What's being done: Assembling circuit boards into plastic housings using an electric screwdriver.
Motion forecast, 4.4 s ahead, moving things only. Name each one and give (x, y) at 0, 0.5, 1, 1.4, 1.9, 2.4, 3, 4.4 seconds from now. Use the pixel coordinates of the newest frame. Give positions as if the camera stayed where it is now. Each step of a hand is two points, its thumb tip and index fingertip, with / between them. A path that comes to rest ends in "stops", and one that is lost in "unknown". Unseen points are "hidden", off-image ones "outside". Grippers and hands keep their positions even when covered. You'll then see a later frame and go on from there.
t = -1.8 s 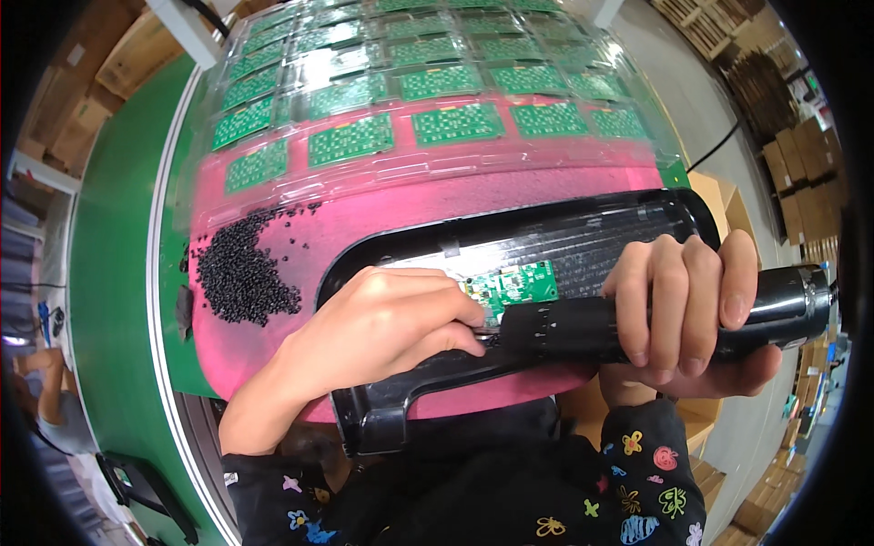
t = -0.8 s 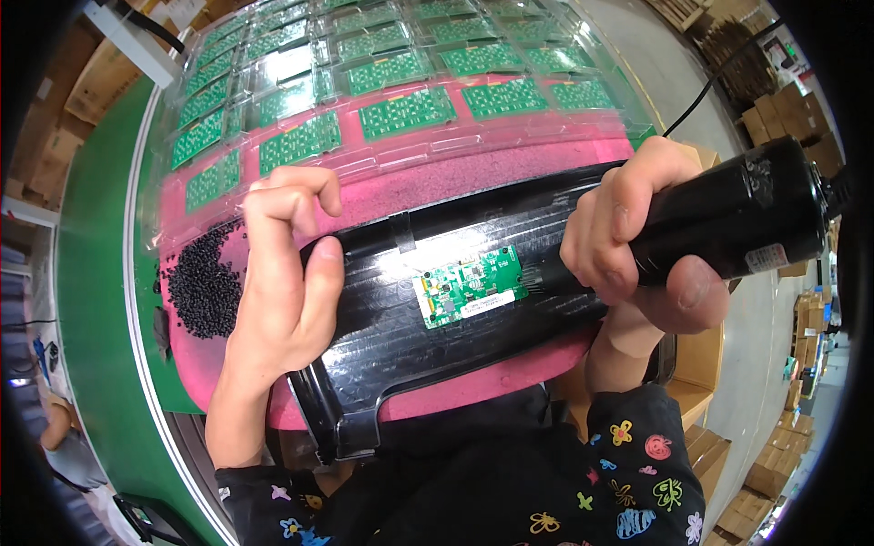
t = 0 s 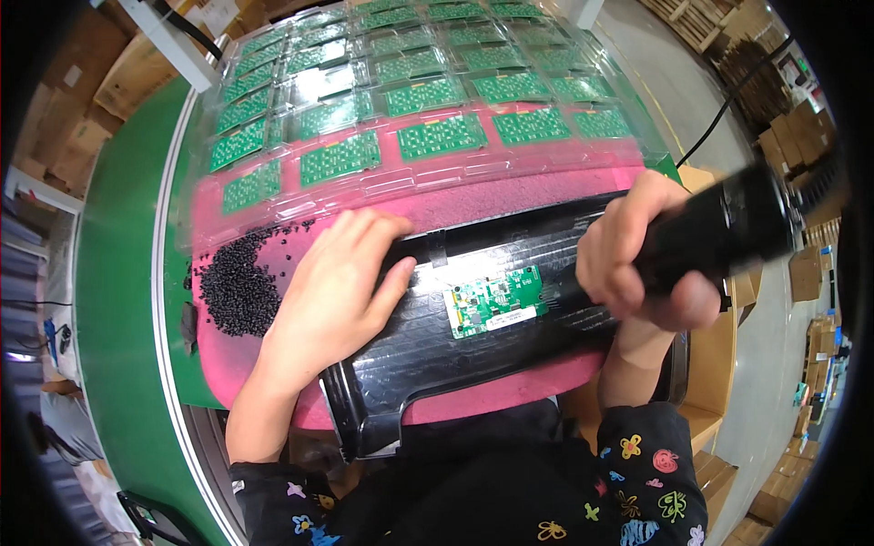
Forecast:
black electric screwdriver: (690, 239) (590, 159) stops
black plastic housing: (498, 307) (509, 301) (528, 329) (69, 323) hidden hidden (120, 452) (120, 452)
green circuit board: (494, 302) (494, 302) (476, 339) (86, 339) hidden hidden hidden (130, 458)
black plastic housing: hidden hidden hidden hidden (748, 383) (616, 336) (618, 342) (538, 330)
left hand: (403, 264)/(401, 230) (396, 260)/(384, 246) (325, 343)/(336, 318) (129, 458)/(120, 426) (97, 386)/(96, 374) (87, 339)/(77, 321) (719, 501)/(733, 479) (448, 274)/(442, 232)
right hand: (697, 290)/(627, 231) (666, 135)/(671, 115) outside outside/(704, 531) (733, 302)/(759, 301) (610, 360)/(622, 358) (649, 348)/(637, 348) (564, 367)/(571, 337)

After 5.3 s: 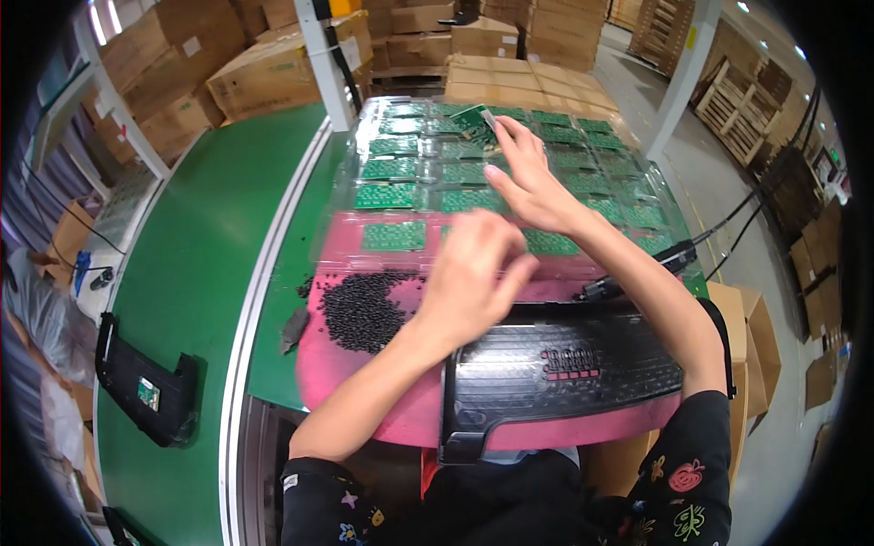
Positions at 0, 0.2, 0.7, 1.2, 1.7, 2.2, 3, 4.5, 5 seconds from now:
black electric screwdriver: (645, 270) (645, 270) (645, 270) (645, 270) (645, 270) (645, 270) (622, 234) (652, 339) (652, 326)
black plastic housing: (574, 371) (574, 371) (574, 371) (574, 371) (574, 371) (554, 364) stops
green circuit board: (474, 127) (518, 210) (574, 345) (560, 357) stops
left hand: (520, 267)/(511, 244) (518, 254)/(492, 195) (546, 360)/(568, 310) (518, 378)/(531, 338) (512, 380)/(527, 339) (483, 282)/(473, 272) (408, 290)/(407, 279) (530, 367)/(531, 351) (530, 353)/(532, 340)
right hand: (489, 176)/(501, 125) (560, 274)/(544, 197) (607, 362)/(619, 317) (585, 381)/(591, 338) (586, 385)/(588, 337) (637, 335)/(650, 297) (625, 221)/(631, 200) (680, 409)/(683, 354) (690, 380)/(691, 316)

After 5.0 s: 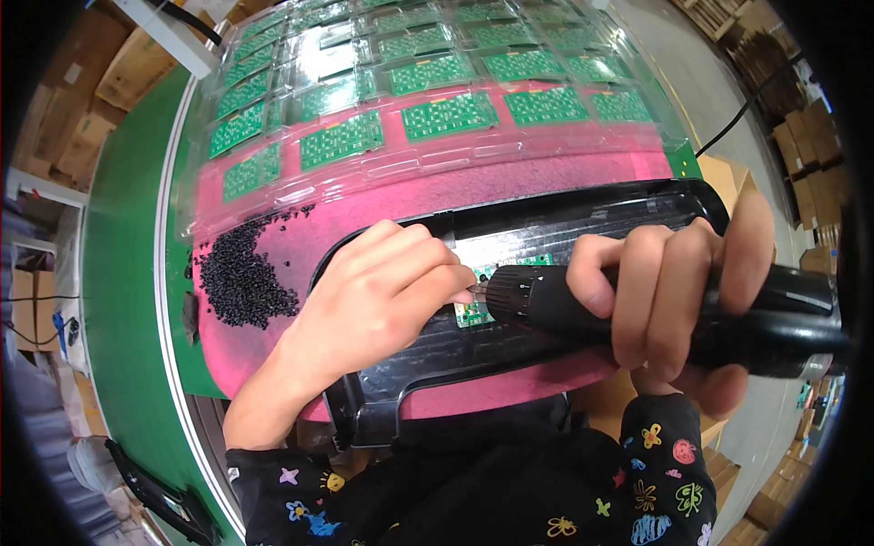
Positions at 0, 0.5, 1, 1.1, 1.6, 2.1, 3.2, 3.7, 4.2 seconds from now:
black electric screwdriver: (662, 314) (707, 220) (699, 202) (695, 194) (697, 220) (665, 280) (599, 240) (579, 151) (638, 236)
left hand: (458, 297)/(453, 282) (441, 288)/(423, 271) (445, 333)/(440, 309) (444, 335)/(436, 313) (448, 326)/(446, 304) (477, 317)/(461, 287) (440, 233)/(418, 226) (433, 237)/(415, 238) (459, 287)/(450, 269)
right hand: (723, 419)/(743, 280) (666, 237)/(664, 169) (639, 223)/(641, 167) (627, 221)/(628, 164) (683, 244)/(659, 176) (774, 313)/(764, 238) (522, 289)/(533, 195) (445, 232)/(448, 170) (752, 220)/(681, 149)

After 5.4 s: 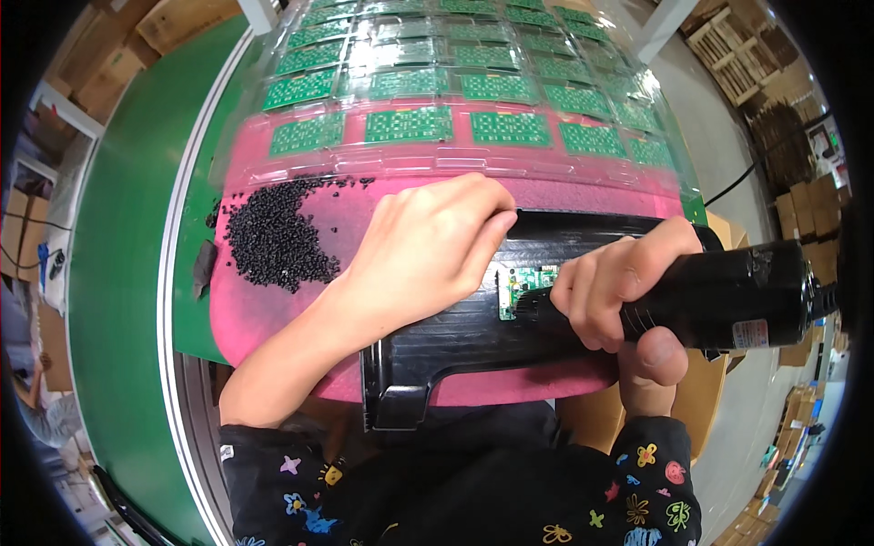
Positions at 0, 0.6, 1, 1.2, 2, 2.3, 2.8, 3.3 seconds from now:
black electric screwdriver: (676, 300) (656, 298) (684, 274) (688, 274) (727, 285) (717, 281) (668, 213) (661, 136)
black plastic housing: (535, 300) (535, 300) (535, 300) (535, 300) (535, 300) (535, 300) (535, 300) (550, 288)
left hand: (500, 216)/(490, 212) (513, 261)/(495, 254) (518, 291)/(514, 280) (526, 292)/(519, 272) (496, 318)/(520, 262) unknown
right hand: (624, 366)/(633, 280) (655, 364)/(637, 263) (782, 293)/(762, 231) (789, 304)/(776, 245) (757, 291)/(725, 247) (732, 286)/(702, 246) (708, 160)/(685, 161) (279, 476)/(256, 339)

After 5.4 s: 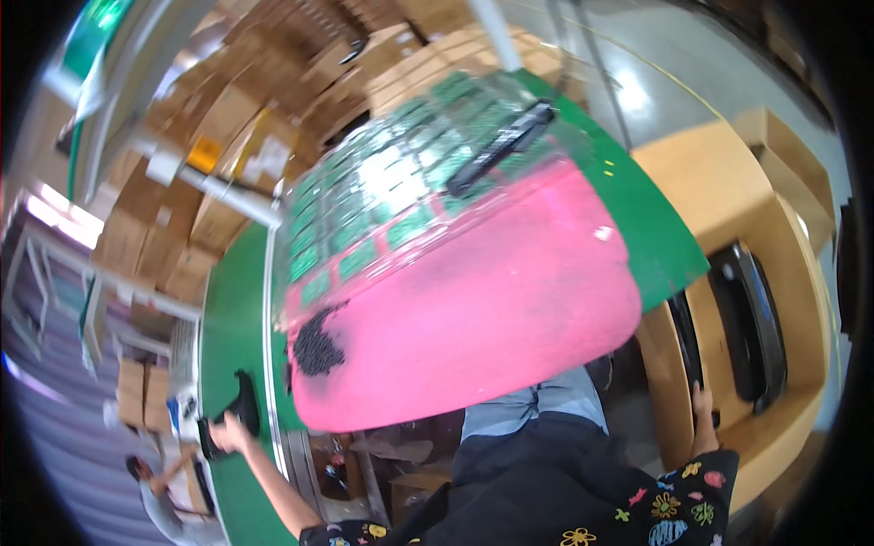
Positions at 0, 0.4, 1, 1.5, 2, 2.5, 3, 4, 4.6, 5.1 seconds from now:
black electric screwdriver: (501, 147) (501, 147) (501, 147) (501, 147) (501, 147) (501, 147) (501, 147) (501, 147) (501, 147) (429, 149)
black plastic housing: (232, 420) (219, 455) stops
black plastic housing: (687, 348) (751, 304) (707, 249) (524, 316) (529, 313) (495, 329) (484, 341) (484, 341) (484, 341) (473, 323)
green circuit board: hidden hidden hidden hidden hidden (262, 231) (388, 277) (436, 328) (430, 328) (436, 320)
left hand: (235, 404)/(227, 411) (385, 307)/(377, 297) (423, 295)/(403, 282) (431, 310)/(425, 281) (425, 300)/(423, 287) (375, 285)/(374, 273) (378, 321)/(365, 270) (410, 361)/(408, 324) (412, 344)/(405, 312) (394, 313)/(398, 297)
right hand: (696, 385)/(702, 394) (746, 336)/(740, 345) (725, 305)/(722, 287) (518, 408)/(512, 402) (305, 267)/(280, 245) (255, 235)/(243, 168) (407, 296)/(400, 215) (485, 332)/(457, 294) (470, 234)/(460, 174) (400, 172)/(407, 130)

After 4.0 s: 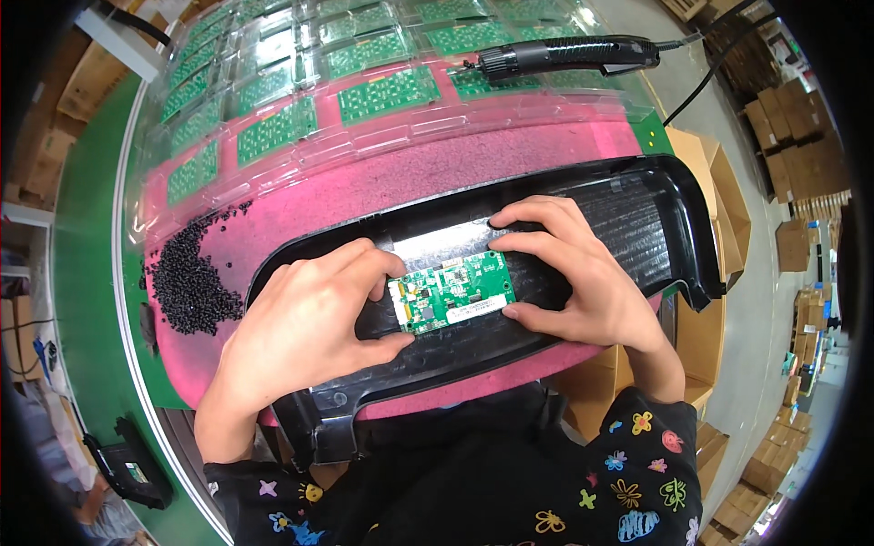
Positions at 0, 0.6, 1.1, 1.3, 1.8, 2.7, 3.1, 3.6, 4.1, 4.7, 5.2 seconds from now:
black electric screwdriver: (567, 57) (567, 57) (560, 12) (603, 49) (594, 248) (628, 289) (633, 286) (631, 306) (657, 181) (647, 184) (639, 185)
black plastic housing: (478, 293) (478, 293) (482, 280) (477, 279) (447, 290) stops
green circuit board: (452, 293) (445, 293) (452, 280) stops
left hand: (394, 337)/(396, 276) (407, 315)/(393, 254) (376, 258)/(381, 225) (376, 253)/(380, 223) (419, 346)/(428, 346) (381, 264)/(379, 259) (406, 305)/(402, 287) (409, 299)/(401, 286) (415, 329)/(407, 312) (411, 326)/(401, 322) (408, 327)/(396, 325)
right hand: (519, 306)/(502, 248) (555, 165)/(564, 73) (526, 20)/outside outside (821, 202)/(726, 156) (809, 367)/(763, 266) (800, 379)/(778, 277) (779, 432)/(771, 320) (776, 180)/(646, 119) (757, 206)/(615, 132) (748, 203)/(613, 133)

